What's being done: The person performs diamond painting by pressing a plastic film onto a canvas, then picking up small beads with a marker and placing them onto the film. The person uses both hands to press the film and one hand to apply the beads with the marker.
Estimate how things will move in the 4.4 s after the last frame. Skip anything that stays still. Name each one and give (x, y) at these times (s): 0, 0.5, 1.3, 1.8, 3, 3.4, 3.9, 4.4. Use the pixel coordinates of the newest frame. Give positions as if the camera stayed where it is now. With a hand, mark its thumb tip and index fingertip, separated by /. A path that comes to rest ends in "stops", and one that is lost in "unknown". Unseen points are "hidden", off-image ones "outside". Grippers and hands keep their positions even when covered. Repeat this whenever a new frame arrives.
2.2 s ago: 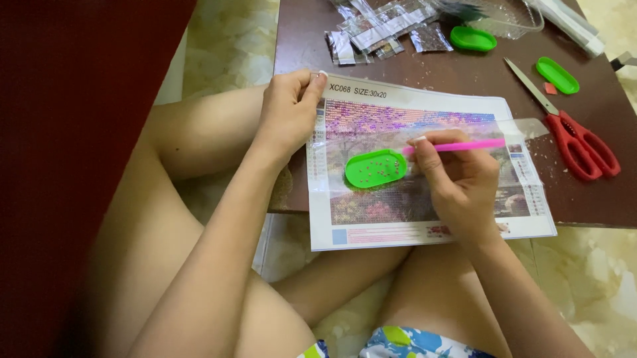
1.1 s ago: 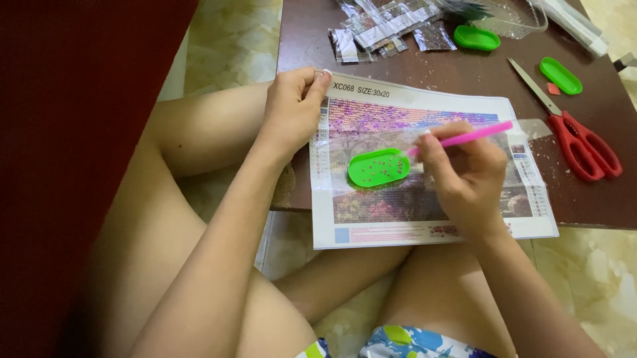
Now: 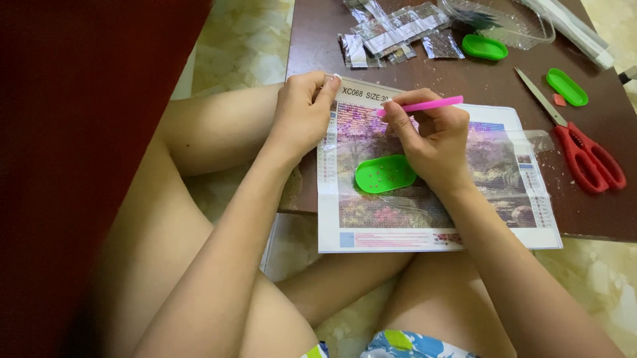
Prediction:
pink applicator pen: (418, 106) (435, 103) (454, 161) (449, 162) (417, 102) (416, 103) (460, 109) (463, 155)
left hand: (332, 80)/(340, 103) (331, 81)/(341, 101) (351, 112)/(342, 99) (352, 111)/(343, 98) (348, 106)/(336, 95) stops
right hand: (389, 106)/(388, 108) (406, 97)/(402, 101) (420, 159)/(416, 171) (418, 160)/(414, 173) (389, 100)/(386, 108) (388, 101)/(385, 108) (427, 99)/(419, 108) (434, 152)/(425, 161)

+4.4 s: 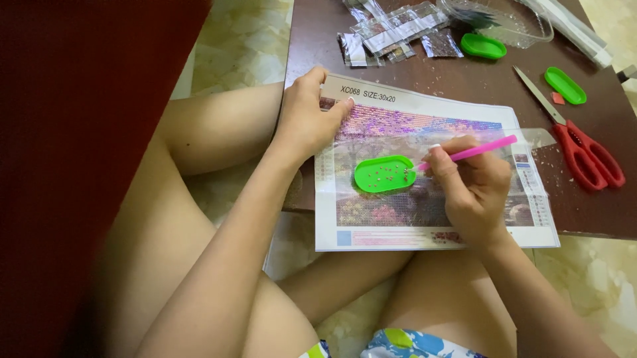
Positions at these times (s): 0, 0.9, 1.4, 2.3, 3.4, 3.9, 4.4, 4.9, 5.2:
pink applicator pen: (464, 154) (470, 119) (430, 100) (421, 102) (408, 134) (409, 135) (412, 136) (408, 139) (406, 140)
left hand: (350, 104)/(339, 95) (349, 104)/(338, 96) (349, 106)/(338, 96) (346, 105)/(338, 94) (362, 115)/(331, 96) (361, 117)/(332, 98) (358, 114)/(337, 91) stops
right hand: (434, 150)/(426, 159) (435, 110)/(428, 121) (402, 95)/(397, 104) (393, 98)/(392, 107) (385, 124)/(373, 118) (388, 124)/(378, 123) (391, 126)/(378, 121) (388, 129)/(376, 128) (386, 129)/(376, 128)

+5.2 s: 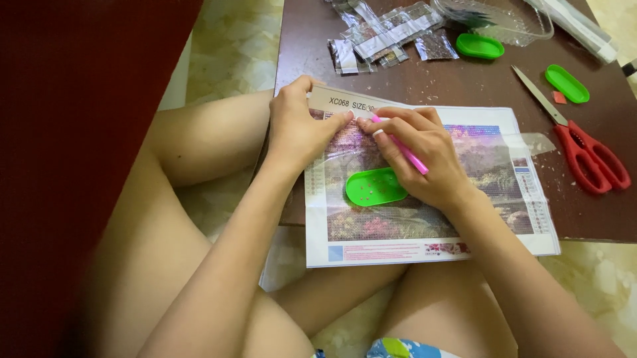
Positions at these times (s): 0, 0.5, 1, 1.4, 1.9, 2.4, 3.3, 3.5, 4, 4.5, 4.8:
pink applicator pen: (398, 144) (400, 140) (401, 138) (402, 138) (410, 130) (478, 137) (454, 162) (465, 157) (418, 108) (406, 112) (404, 113)
left hand: (348, 116)/(330, 98) (350, 115)/(331, 96) (347, 119)/(329, 93) (349, 118)/(331, 94) (350, 120)/(330, 95) (349, 119)/(334, 93) (348, 114)/(336, 99) (343, 103)/(333, 100) (337, 98)/(331, 106) (331, 100)/(324, 106) (331, 102)/(322, 105)
right hand: (377, 134)/(367, 133) (379, 132)/(368, 129) (380, 129)/(367, 127) (379, 129)/(367, 127) (391, 122)/(376, 116) (454, 126)/(432, 119) (427, 155)/(419, 167) (439, 147)/(428, 158) (386, 101)/(386, 110) (374, 115)/(377, 115) (371, 114)/(376, 115)

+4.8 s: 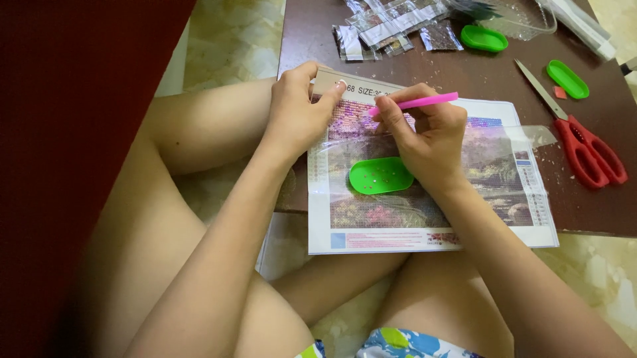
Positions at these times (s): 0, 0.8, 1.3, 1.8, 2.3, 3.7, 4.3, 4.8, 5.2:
pink applicator pen: (412, 103) (410, 105) (437, 93) (443, 94) (448, 93) (461, 153) (449, 116) (403, 96) (399, 97)
left hand: (337, 90)/(328, 93) (336, 89)/(329, 90) (354, 111)/(332, 93) (354, 113)/(334, 86) (357, 110)/(331, 84) (360, 111)/(334, 83) (337, 72)/(313, 96) (324, 75)/(328, 88) (323, 77)/(329, 84)
right hand: (378, 103)/(384, 105) (379, 105)/(381, 105) (408, 85)/(408, 88) (414, 85)/(413, 89) (417, 82)/(417, 85) (430, 151)/(430, 157) (413, 112)/(416, 114) (372, 96)/(375, 100) (368, 97)/(369, 99)

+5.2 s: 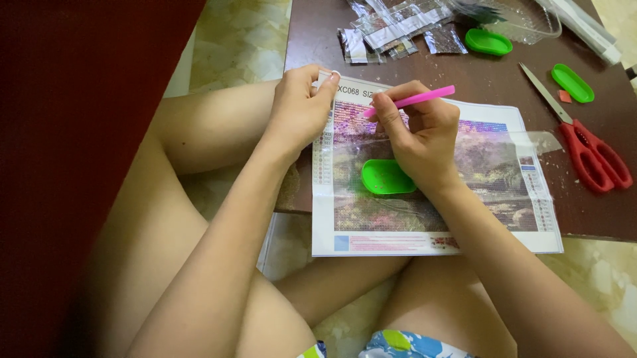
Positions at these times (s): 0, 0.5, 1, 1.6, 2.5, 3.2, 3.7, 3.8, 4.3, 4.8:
pink applicator pen: (408, 101) (404, 102) (467, 114) (462, 162) (456, 163) (419, 94) (410, 99) (408, 101) (435, 87) (508, 134)
left hand: (331, 81)/(338, 88) (333, 79)/(339, 86) (356, 107)/(342, 90) (354, 106)/(339, 93) (345, 90)/(329, 98) (342, 88)/(342, 86) (337, 91)/(336, 87) (338, 91)/(338, 89) (337, 91)/(337, 88) (359, 121)/(345, 86)
right hand: (377, 102)/(378, 103) (372, 103)/(375, 106) (434, 108)/(431, 112) (432, 157)/(431, 160) (424, 165)/(422, 167) (388, 91)/(385, 107) (377, 102)/(379, 102) (374, 103)/(377, 104) (403, 84)/(400, 88) (478, 127)/(472, 130)

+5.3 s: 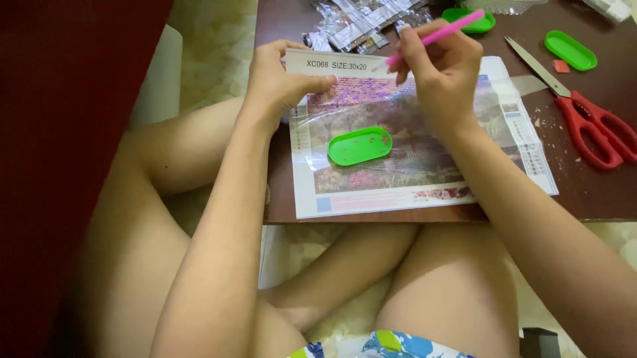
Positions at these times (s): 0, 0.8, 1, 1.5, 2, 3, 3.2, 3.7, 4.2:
pink applicator pen: (433, 38) (411, 38) (410, 39) (410, 38) stops
left hand: (327, 86)/(309, 56) (328, 87)/(309, 57) (327, 87)/(311, 56) (327, 87)/(311, 63) (324, 83)/(311, 61) (326, 82)/(315, 71) (326, 83)/(314, 68) (325, 78)/(311, 70) (327, 86)/(313, 64)
right hand: (403, 36)/(400, 46) (384, 37)/(387, 47) (384, 39)/(386, 48) (383, 38)/(386, 48) (383, 36)/(383, 46) stops

